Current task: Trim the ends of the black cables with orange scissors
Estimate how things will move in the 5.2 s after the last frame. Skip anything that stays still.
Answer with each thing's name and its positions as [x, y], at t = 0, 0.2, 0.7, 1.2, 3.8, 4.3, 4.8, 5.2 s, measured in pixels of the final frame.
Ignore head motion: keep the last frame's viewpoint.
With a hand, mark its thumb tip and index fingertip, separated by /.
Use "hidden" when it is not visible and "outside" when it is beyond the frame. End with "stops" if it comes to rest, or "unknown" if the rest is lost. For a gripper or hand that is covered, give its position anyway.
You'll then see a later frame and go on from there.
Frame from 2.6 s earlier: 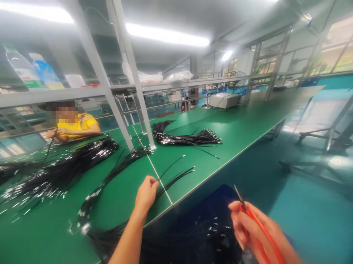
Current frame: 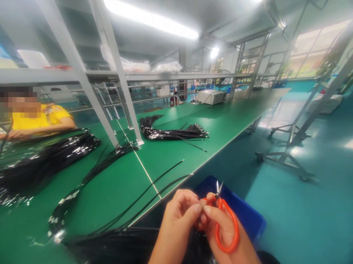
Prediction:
orange-handled scissors: [222, 213] [221, 212] [221, 210] [217, 210] hidden [207, 230] [217, 226] [229, 216]
black cable: [202, 209] [198, 205] [196, 202] [195, 209] [187, 200] [190, 202] [193, 199] [201, 205]
left hand: [203, 203]/[197, 206] [190, 199]/[191, 199] [189, 204]/[194, 203] [196, 208]/[193, 216] [186, 200]/[188, 205] [190, 202]/[192, 208] [190, 202]/[195, 203] [195, 207]/[198, 212]
right hand: [204, 204]/[206, 199] [204, 203]/[207, 199] [205, 201]/[207, 198] [198, 197]/[202, 194] unknown

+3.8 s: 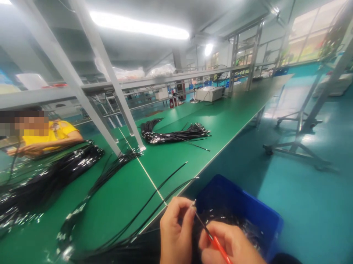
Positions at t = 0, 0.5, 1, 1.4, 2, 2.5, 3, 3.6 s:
orange-handled scissors: hidden [216, 237] [227, 231] [239, 221] [227, 219] [230, 220] [230, 224] [228, 238]
black cable: [193, 205] [196, 208] [199, 203] [208, 209] [203, 212] [207, 216] [207, 214] [192, 210]
left hand: [192, 206]/[195, 211] [196, 207]/[199, 213] [196, 207]/[201, 207] [202, 212]/[206, 217] [205, 216]/[202, 225] [209, 218]/[205, 227] [208, 216]/[206, 226] [194, 209]/[196, 218]

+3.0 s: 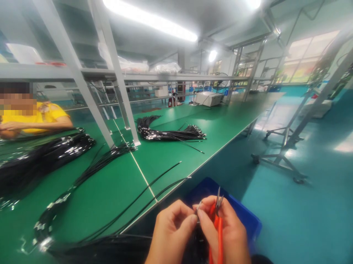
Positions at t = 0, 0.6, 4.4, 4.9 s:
orange-handled scissors: [218, 222] [215, 235] hidden [213, 231]
black cable: [197, 213] [183, 207] [193, 210] [192, 208]
left hand: [198, 214]/[194, 224] [185, 207]/[186, 215] [194, 214]/[189, 219] [191, 212]/[189, 217]
right hand: [198, 205]/[203, 205] [202, 259]/[200, 252] unknown

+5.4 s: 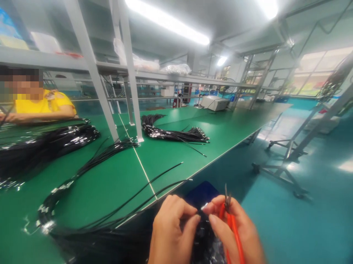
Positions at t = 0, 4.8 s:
black cable: [200, 211] [191, 204]
left hand: [191, 213]/[194, 220] [185, 208]/[186, 212]

